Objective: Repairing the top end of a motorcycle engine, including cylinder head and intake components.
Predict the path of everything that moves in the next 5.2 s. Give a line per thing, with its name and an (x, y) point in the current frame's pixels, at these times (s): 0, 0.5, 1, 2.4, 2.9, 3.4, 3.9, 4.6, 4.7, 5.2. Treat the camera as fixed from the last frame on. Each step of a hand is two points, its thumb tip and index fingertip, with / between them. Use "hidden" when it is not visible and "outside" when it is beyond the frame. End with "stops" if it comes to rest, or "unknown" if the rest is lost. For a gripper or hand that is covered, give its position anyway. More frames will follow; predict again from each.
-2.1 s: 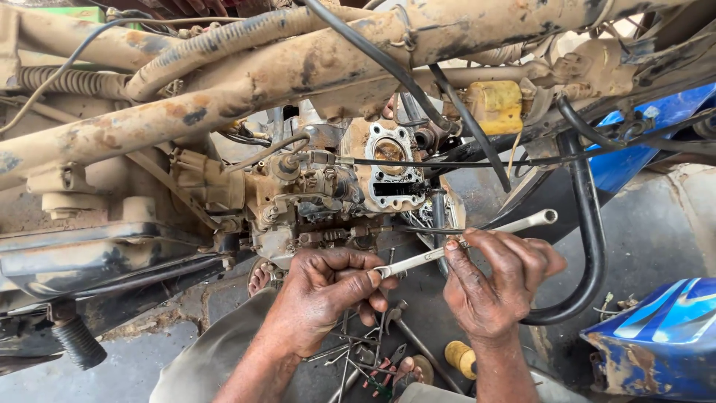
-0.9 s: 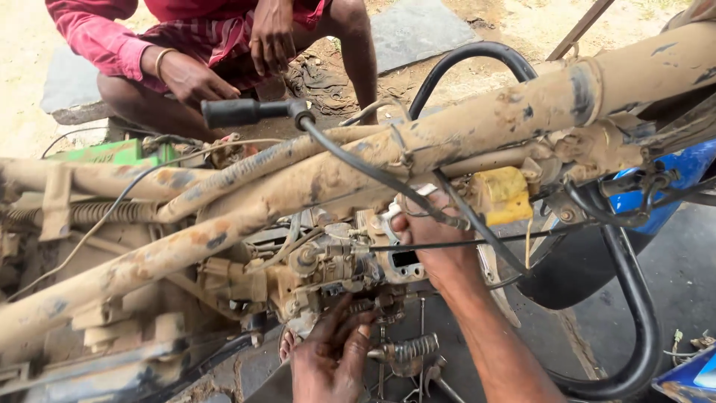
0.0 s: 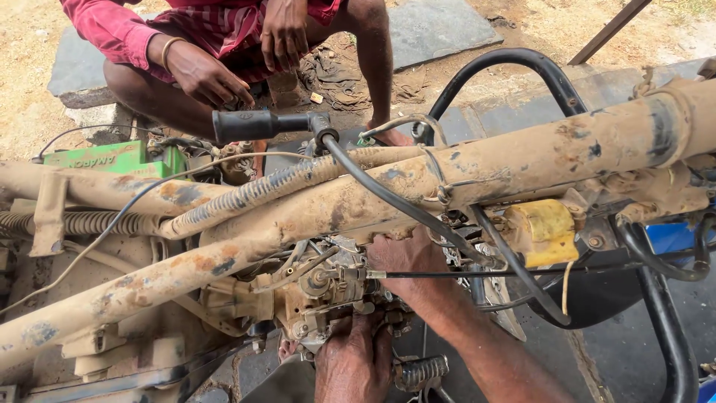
silver ring spanner: hidden hidden (356, 120) hidden (337, 125) (367, 119) (373, 117) (351, 118) stops
left hand: (382, 333)/(376, 311) (380, 333)/(374, 311) (376, 329)/(374, 307) (384, 334)/(363, 302) (380, 329)/(365, 304) (384, 326)/(368, 324) (380, 316)/(371, 314) (376, 328)/(368, 321) (377, 327)/(365, 319) (382, 327)/(370, 318)
right hand: (376, 252)/(378, 252) (363, 251)/(355, 232) (383, 233)/(379, 202) (347, 231)/(345, 215) (359, 228)/(355, 211) (366, 254)/(361, 245) (373, 231)/(393, 216) (362, 231)/(377, 204) (367, 236)/(380, 207) (367, 224)/(361, 202)

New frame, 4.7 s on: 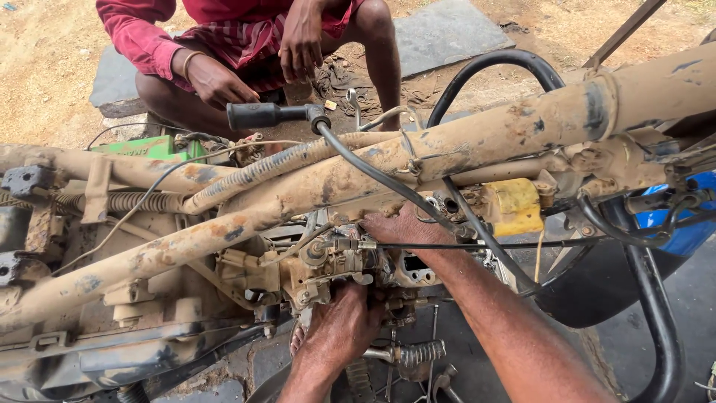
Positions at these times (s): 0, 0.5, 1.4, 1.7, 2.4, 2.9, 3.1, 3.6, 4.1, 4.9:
silver ring spanner: (357, 112) (358, 108) (348, 130) (346, 130) (340, 129) (337, 132) (384, 138) (377, 135) (387, 121) (395, 109)
left hand: (376, 307)/(366, 300) (381, 307)/(370, 299) (381, 313)/(372, 295) (377, 306)/(369, 293) (374, 303)/(361, 273) (331, 307)/(348, 287) (378, 306)/(367, 284) (372, 305)/(371, 298) (378, 294)/(373, 289) (381, 304)/(374, 301)
right hand: (370, 225)/(384, 198) (371, 214)/(365, 193) (411, 198)/(388, 172) (373, 209)/(377, 190) (392, 204)/(394, 184) (373, 209)/(374, 185) (377, 216)/(375, 193) (364, 198)/(368, 166) (380, 189)/(386, 163) (421, 215)/(425, 198)

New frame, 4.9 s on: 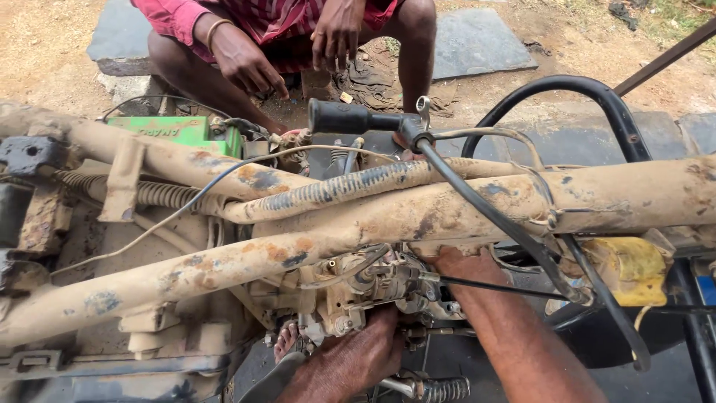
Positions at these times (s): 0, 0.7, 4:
left hand: (400, 341)/(390, 335) (375, 328)/(379, 320) (385, 289)/(378, 285)
right hand: (437, 235)/(443, 217) (448, 235)/(447, 220) outside

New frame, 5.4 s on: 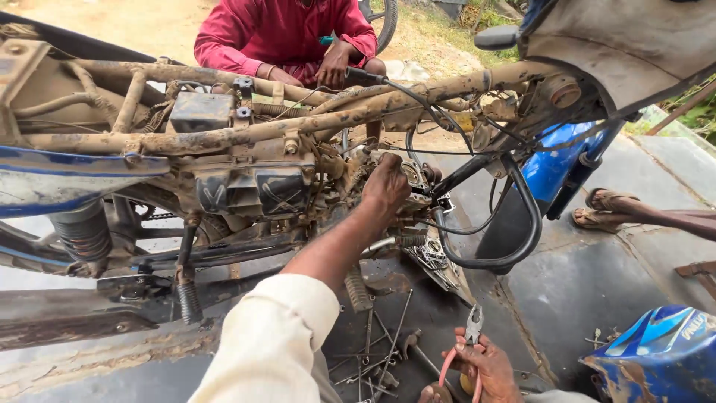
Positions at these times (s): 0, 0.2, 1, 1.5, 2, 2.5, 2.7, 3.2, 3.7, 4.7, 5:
red-handled pliers: (468, 350) (480, 355) (500, 323) (448, 181) (410, 155) (382, 151) (379, 149) (369, 150) (373, 153) (378, 150) (383, 152)
left hand: (384, 198)/(377, 193) (376, 200)/(379, 199) (387, 220)/(386, 191) (393, 231)/(388, 195) (389, 238)/(386, 209) (390, 240)/(385, 215) (390, 242)/(383, 211) (390, 243)/(385, 216) (388, 242)/(383, 215) (380, 239)/(378, 218) (382, 235)/(379, 214)
right hand: (461, 346)/(458, 333) (476, 351)/(472, 339) (495, 338)/(491, 322) (461, 192)/(464, 181) (413, 165)/(408, 153) (402, 147)/(386, 138) (391, 153)/(380, 144) (378, 158)/(379, 142) (395, 162)/(387, 144) (388, 162)/(395, 144) (395, 163)/(400, 149)

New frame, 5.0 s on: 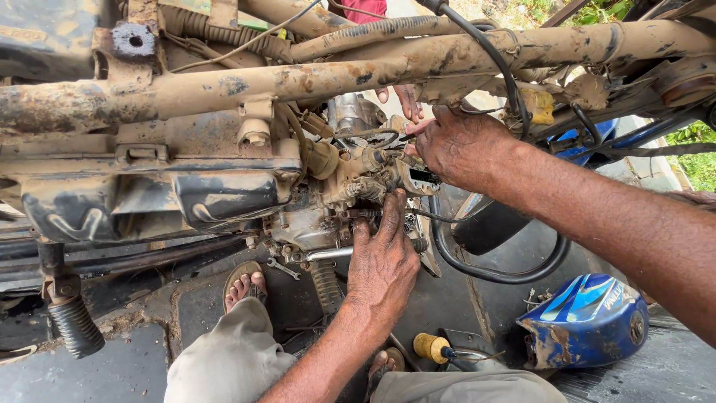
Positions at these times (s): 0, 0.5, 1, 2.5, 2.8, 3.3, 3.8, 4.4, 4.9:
red-handled pliers: (411, 135) (405, 144) (401, 141) hidden hidden hidden hidden hidden (419, 123)
left hand: (399, 263)/(395, 229) (399, 263)/(395, 232) (400, 263)/(397, 229) (449, 216)/(438, 186) (431, 195)/(426, 166) (433, 197)/(428, 167) (425, 199)/(421, 175) (429, 204)/(429, 169) (432, 208)/(433, 170)
right hand: (429, 159)/(438, 136) (433, 161)/(418, 138) (431, 168)/(394, 143) (454, 138)/(425, 120) (447, 132)/(424, 118) (444, 118)/(434, 109) (439, 123)/(407, 108) (463, 115)/(436, 122) (422, 127)/(433, 111)

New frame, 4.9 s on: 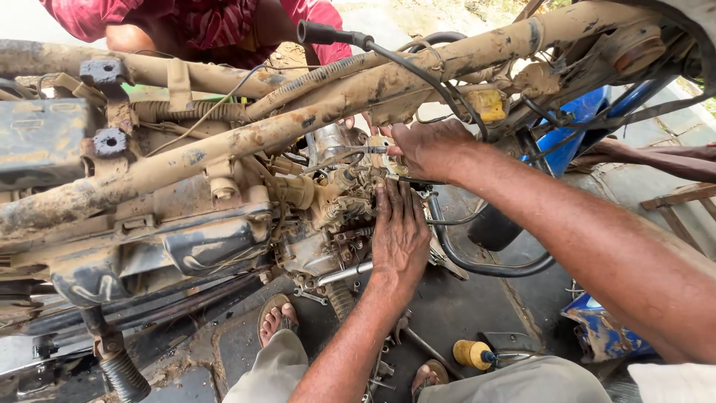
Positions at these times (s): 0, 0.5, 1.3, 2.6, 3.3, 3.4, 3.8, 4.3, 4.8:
red-handled pliers: (388, 150) (380, 141) (383, 153) (379, 151) (393, 137) (396, 135) (403, 137) (406, 346) hidden
left hand: (417, 227)/(411, 190) (418, 228)/(412, 190) (420, 231)/(413, 200) (422, 226)/(412, 191) (419, 224)/(416, 184) (419, 221)/(413, 184) (411, 219)/(407, 183) (382, 265)/(386, 243) (380, 276)/(376, 263)
right hand: (390, 154)/(400, 136) (397, 151)/(391, 137) (407, 179)/(398, 158) (426, 197)/(411, 152) (426, 153)/(429, 141) (424, 147)/(430, 135) (436, 147)/(416, 131) (397, 350)/(400, 336) outside/(353, 397)

